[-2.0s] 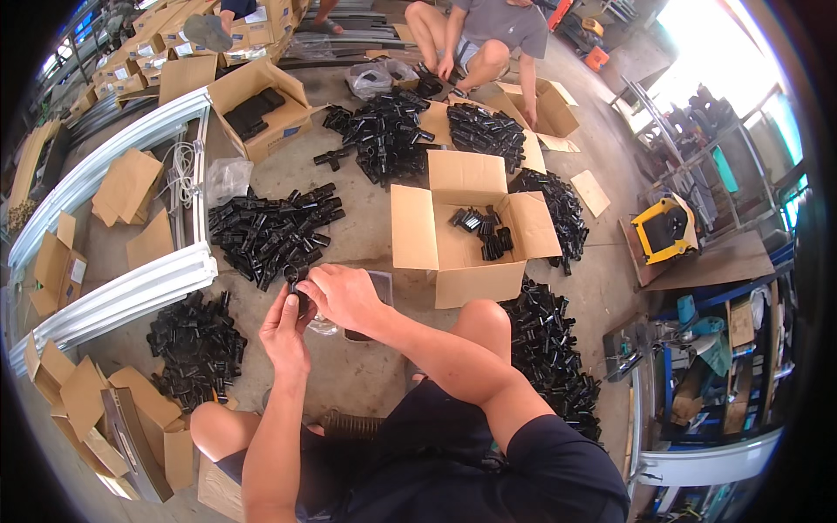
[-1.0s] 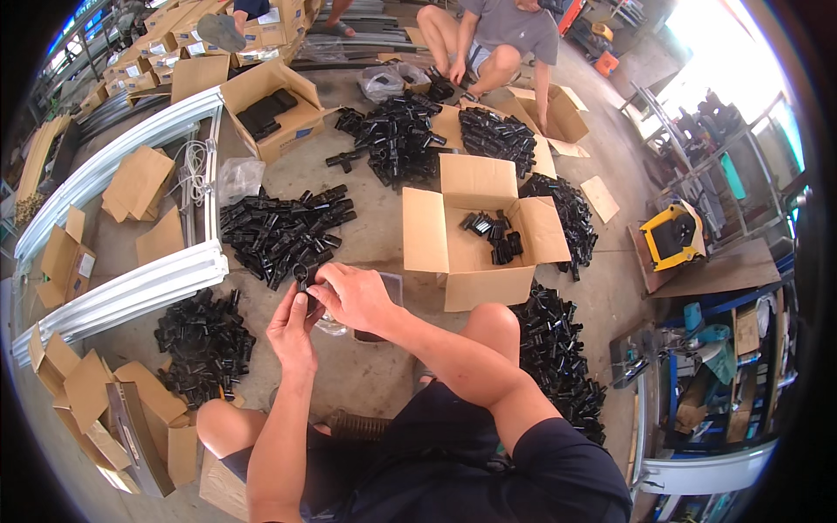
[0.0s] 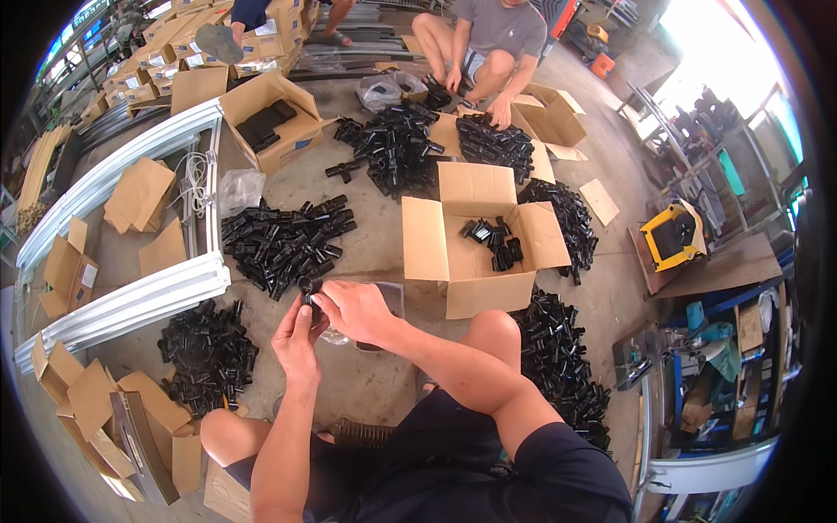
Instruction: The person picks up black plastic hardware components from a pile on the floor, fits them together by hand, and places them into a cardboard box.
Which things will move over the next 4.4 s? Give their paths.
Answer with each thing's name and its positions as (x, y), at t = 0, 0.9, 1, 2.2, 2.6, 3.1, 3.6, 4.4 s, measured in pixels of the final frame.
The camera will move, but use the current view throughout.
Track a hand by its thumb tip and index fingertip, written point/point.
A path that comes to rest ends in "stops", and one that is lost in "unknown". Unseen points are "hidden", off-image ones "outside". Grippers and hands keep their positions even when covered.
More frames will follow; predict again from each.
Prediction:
right hand: (319, 302)/(332, 298) (318, 303)/(326, 293) (318, 304)/(325, 292) (322, 326)/(308, 276) (320, 320)/(312, 272) (324, 301)/(323, 289) (325, 300)/(331, 292) (326, 300)/(335, 298)

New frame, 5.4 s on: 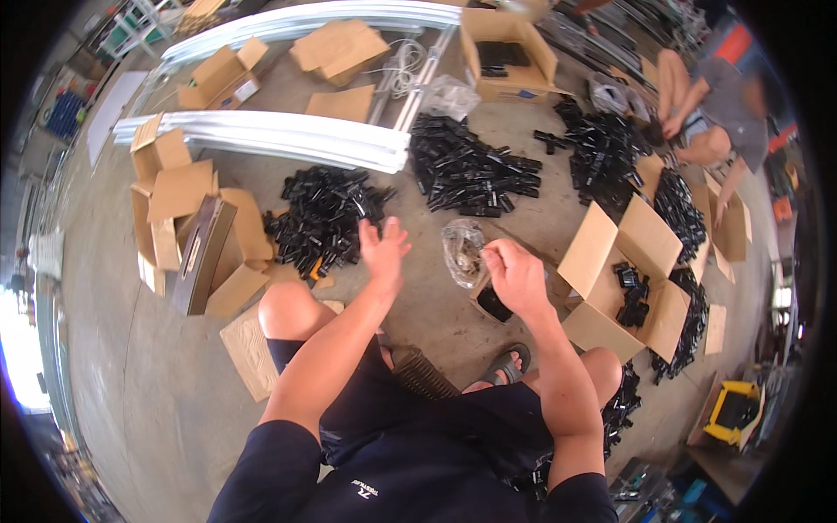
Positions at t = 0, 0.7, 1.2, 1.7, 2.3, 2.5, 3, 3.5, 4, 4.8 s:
left hand: (401, 222)/(375, 217) (492, 316)/(495, 292) (483, 326)/(504, 276) (481, 319)/(496, 283) (484, 324)/(503, 283) (486, 323)/(500, 273) (479, 325)/(495, 282) (481, 327)/(490, 292) (477, 328)/(494, 280) (465, 347)/(466, 322)
right hand: (486, 253)/(490, 253) (480, 263)/(498, 246) (456, 285)/(451, 281) (453, 281)/(447, 275) (457, 279)/(454, 278) (454, 277)/(451, 274) (455, 282)/(457, 288) (454, 283)/(457, 290) (455, 284)/(461, 290) (461, 300)/(477, 296)

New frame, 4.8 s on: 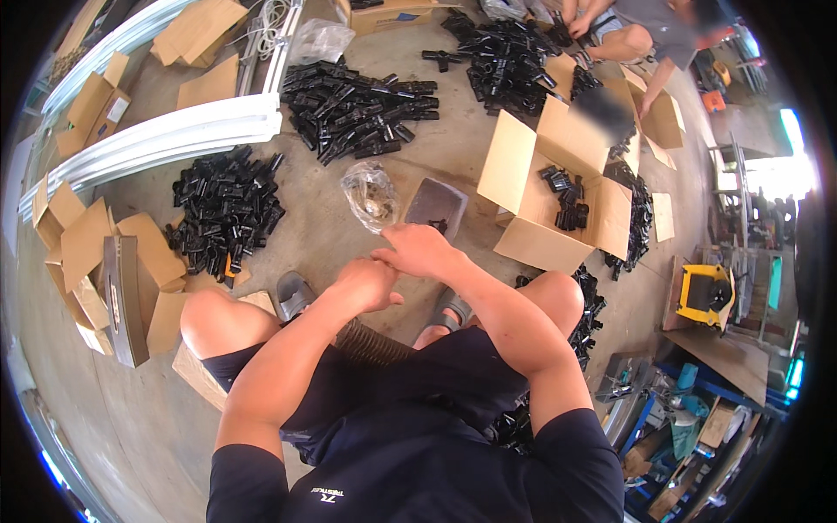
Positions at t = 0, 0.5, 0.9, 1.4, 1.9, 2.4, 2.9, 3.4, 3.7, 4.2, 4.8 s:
black pipe joint connector: hidden hidden hidden (572, 215) (556, 208) (428, 201) (374, 210) (379, 190) (398, 193) (423, 191) (429, 182)
left hand: (397, 301)/(391, 274) (396, 304)/(389, 279) (403, 307)/(402, 274) (395, 308)/(402, 272) (389, 298)/(391, 269) (412, 193)/(436, 183) (367, 202)/(392, 190) (359, 190)/(377, 181) (385, 193)/(397, 181) (419, 209)/(419, 202) (420, 211)/(422, 188)
right hand: (376, 254)/(393, 243) (377, 257)/(388, 246) (400, 277)/(398, 240) (575, 201)/(580, 207) (556, 211)/(558, 217) (453, 205)/(453, 201) (387, 210)/(389, 206) (388, 204)/(390, 180) (395, 209)/(396, 184) (423, 189)/(420, 173) (438, 172)/(433, 156)

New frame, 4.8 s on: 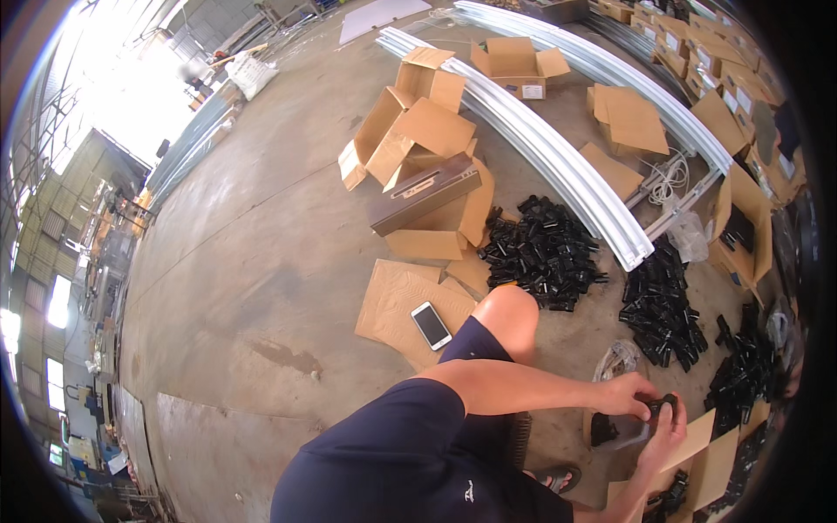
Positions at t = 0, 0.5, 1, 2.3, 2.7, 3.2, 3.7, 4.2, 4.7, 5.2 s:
black pipe joint connector: (660, 407) (660, 408) (656, 407) (657, 399) (658, 393) (655, 387) (642, 392) (639, 401) (631, 398) (645, 355)
left hand: (644, 416)/(656, 406) (643, 417)/(658, 405) (638, 419)/(650, 408) (636, 407)/(652, 389) (640, 403)/(655, 385) (641, 397)/(663, 350) (622, 394)/(661, 373) (620, 398)/(660, 386) (616, 395)/(657, 382) (637, 361)/(645, 344)
right hand: (669, 407)/(674, 395) (663, 406)/(670, 397) (661, 406)/(667, 395) (661, 402)/(672, 389) (667, 397)/(671, 384) (608, 418)/(610, 418) (622, 423)/(624, 420) (647, 410)/(651, 403) (633, 402)/(639, 395) (643, 386)/(642, 386)

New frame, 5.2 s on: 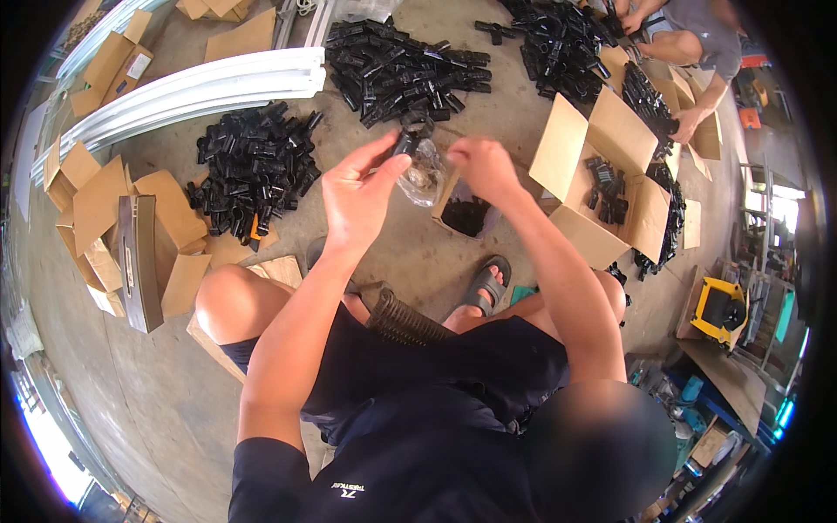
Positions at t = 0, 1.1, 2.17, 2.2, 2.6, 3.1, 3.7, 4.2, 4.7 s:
black pipe joint connector: (407, 145) (394, 123) (457, 131) (457, 130) (451, 133) (452, 140) (461, 142) (461, 147) (454, 141)
left hand: (404, 160)/(395, 135) (388, 139)/(388, 123) (444, 152)/(443, 131) (444, 151)/(443, 131) (445, 150)/(441, 132) (445, 151)/(444, 137) (450, 155)/(452, 141) (450, 156)/(449, 139) (443, 154)/(444, 138)
right hand: (456, 155)/(455, 155) (432, 145)/(428, 132) (480, 148)/(479, 135) (480, 147)/(479, 134) (473, 141)/(475, 136) (470, 141)/(478, 140) (471, 149)/(484, 151) (473, 149)/(485, 147) (472, 146)/(480, 146)

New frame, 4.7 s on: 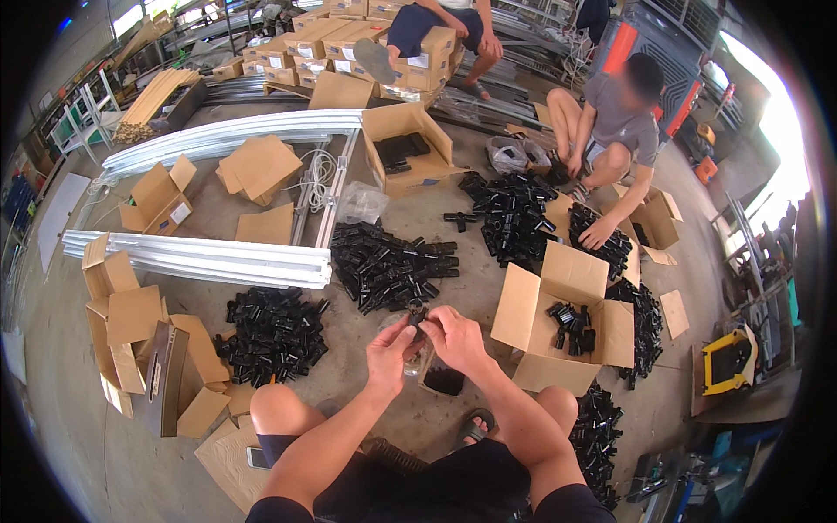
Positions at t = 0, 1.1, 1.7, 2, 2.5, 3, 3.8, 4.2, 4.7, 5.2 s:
left hand: (411, 330)/(412, 319) (419, 326)/(419, 313) (417, 325)/(418, 314) (418, 331)/(419, 319) (416, 332)/(416, 320) (323, 334)/(314, 330) (424, 344)/(419, 326) (437, 362)/(433, 341) (433, 372)/(427, 362) (440, 427)/(437, 417)
right hand: (428, 322)/(434, 321) (438, 320)/(441, 316) (435, 320)/(439, 318) (433, 322)/(441, 327) (431, 322)/(442, 328) (423, 323)/(434, 326) (402, 383)/(404, 348) (407, 402)/(411, 369) (405, 400)/(408, 350) (401, 453)/(378, 421)

